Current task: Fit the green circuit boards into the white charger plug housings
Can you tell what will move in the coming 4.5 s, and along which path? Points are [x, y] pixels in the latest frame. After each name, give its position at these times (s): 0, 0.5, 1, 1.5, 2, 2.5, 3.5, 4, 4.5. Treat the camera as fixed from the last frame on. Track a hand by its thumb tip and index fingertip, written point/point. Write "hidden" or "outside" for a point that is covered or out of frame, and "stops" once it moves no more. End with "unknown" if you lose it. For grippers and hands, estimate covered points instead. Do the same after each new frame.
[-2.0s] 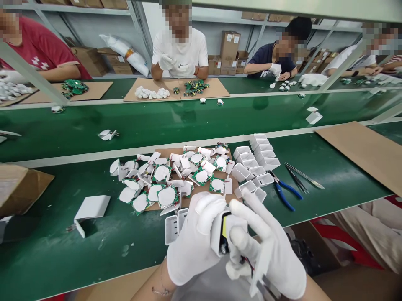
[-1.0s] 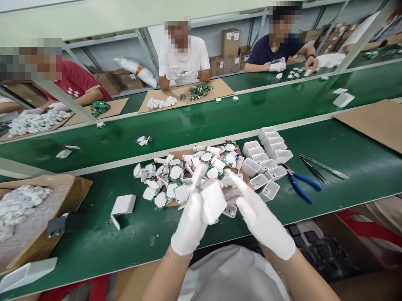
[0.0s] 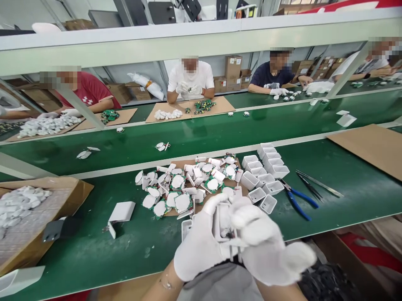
white charger housing: [222, 222] [211, 230] [212, 230] [213, 223] [216, 222] [213, 223] [215, 219] [216, 220] [216, 222]
green circuit board with white plug cap: [225, 221] [212, 228] [212, 228] [213, 222] [216, 221] [213, 222] [216, 218] [218, 220] [217, 222]
right hand: [307, 247]/[244, 258] [218, 205]/[211, 201] [205, 215]/[200, 192] [224, 201]/[214, 195] [221, 199]/[225, 212] [233, 209]/[231, 219] [229, 214]/[226, 218] [227, 212]/[228, 221] [223, 225]/[214, 204]

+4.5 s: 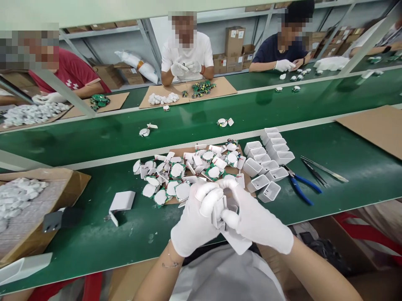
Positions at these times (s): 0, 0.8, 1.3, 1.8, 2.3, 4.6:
white charger housing: [219, 212] [213, 207] [192, 187] [188, 131] hidden [263, 101]
green circuit board with white plug cap: [220, 212] [213, 207] hidden hidden hidden hidden
green circuit board with white plug cap: [222, 122] [222, 122] [222, 122] [222, 122] hidden [308, 179]
left hand: [222, 206]/[223, 193] [231, 222]/[217, 188] [166, 176]/[201, 168] [205, 131]/[201, 129] unknown
right hand: [226, 214]/[217, 193] [229, 197]/[230, 210] [251, 191]/[238, 185] [283, 153]/[274, 145] [247, 110]/[249, 107] [279, 194]/[283, 174]

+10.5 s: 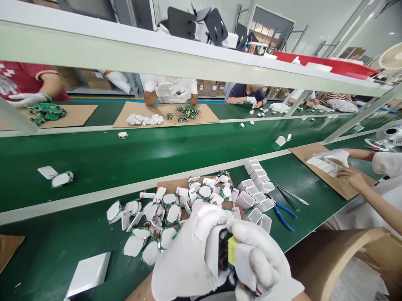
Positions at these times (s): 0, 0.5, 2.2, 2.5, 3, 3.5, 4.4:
green circuit board with white plug cap: [239, 255] hidden [239, 251] [231, 239] [222, 233] [219, 225] hidden
white charger housing: [215, 252] [216, 247] [223, 243] [225, 239] [220, 236] [218, 228] [293, 208]
left hand: [226, 256]/[229, 222] [225, 247]/[227, 226] [225, 241]/[235, 221] [229, 239]/[236, 218] [228, 241]/[228, 215] [221, 236]/[226, 206] [283, 193]/[283, 194]

